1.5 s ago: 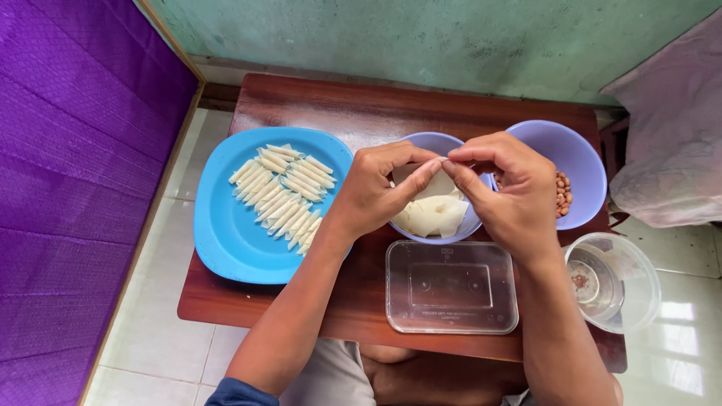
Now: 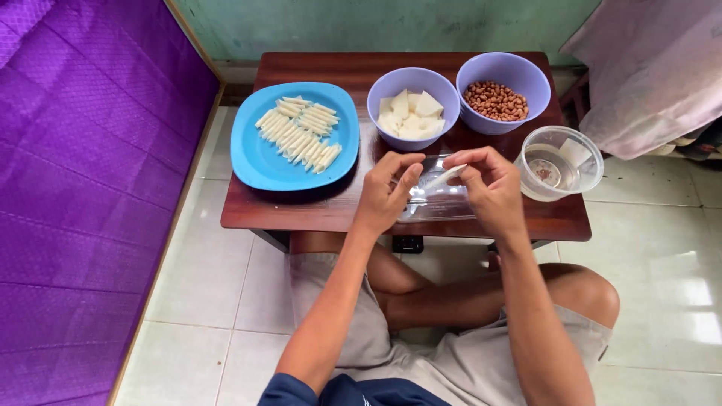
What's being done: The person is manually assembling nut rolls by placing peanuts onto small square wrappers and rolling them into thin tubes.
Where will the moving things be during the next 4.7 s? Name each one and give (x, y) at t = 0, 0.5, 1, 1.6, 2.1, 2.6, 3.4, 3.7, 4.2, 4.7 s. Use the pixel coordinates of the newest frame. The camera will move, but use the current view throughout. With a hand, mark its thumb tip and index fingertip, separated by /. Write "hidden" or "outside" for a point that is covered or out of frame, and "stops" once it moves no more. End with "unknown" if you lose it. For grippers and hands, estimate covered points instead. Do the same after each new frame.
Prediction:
white square wrapper: (443, 178) (437, 178) (434, 172) (440, 171) (443, 157) (439, 163) (438, 171) (438, 172) (443, 164) (443, 164)
clear rectangular plastic tray: (438, 192) (438, 192) (438, 192) (438, 192) (453, 164) (451, 172) stops
left hand: (420, 166)/(423, 158) (416, 170)/(419, 153) (423, 178)/(415, 150) (410, 132)/(402, 113) (399, 140)/(401, 123) (427, 187)/(426, 162) (427, 188)/(428, 169) (427, 187)/(428, 175) (468, 100)/(477, 81) (481, 67)/(488, 55)
right hand: (455, 163)/(455, 164) (448, 177)/(448, 181) (442, 173)/(445, 167) (452, 164)/(449, 155) (456, 149)/(456, 139) (450, 163)/(442, 152) (442, 177)/(444, 174) (441, 177)/(444, 176) (509, 106)/(498, 90) (513, 87)/(506, 86)

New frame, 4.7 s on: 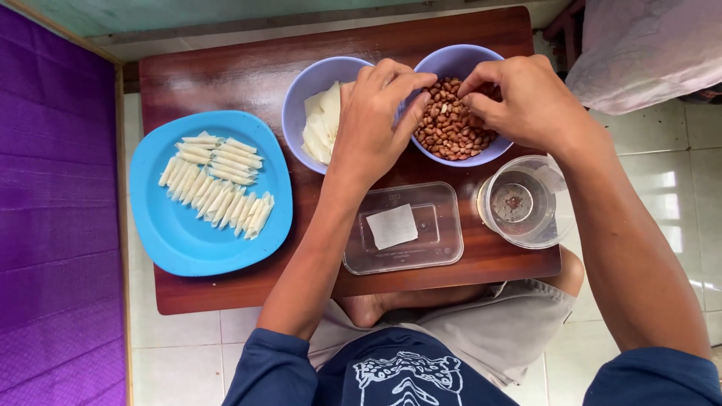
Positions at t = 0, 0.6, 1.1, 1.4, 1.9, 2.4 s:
left hand: (425, 99)/(433, 79) (428, 98)/(430, 81) (427, 100)/(429, 85) (429, 100)/(435, 88) (425, 126)/(442, 109) (375, 238)/(379, 229)
right hand: (477, 103)/(469, 97) (457, 111)/(452, 98) (473, 98)/(465, 85) (453, 131)/(451, 121) (471, 139)/(474, 149) (404, 240)/(397, 238)

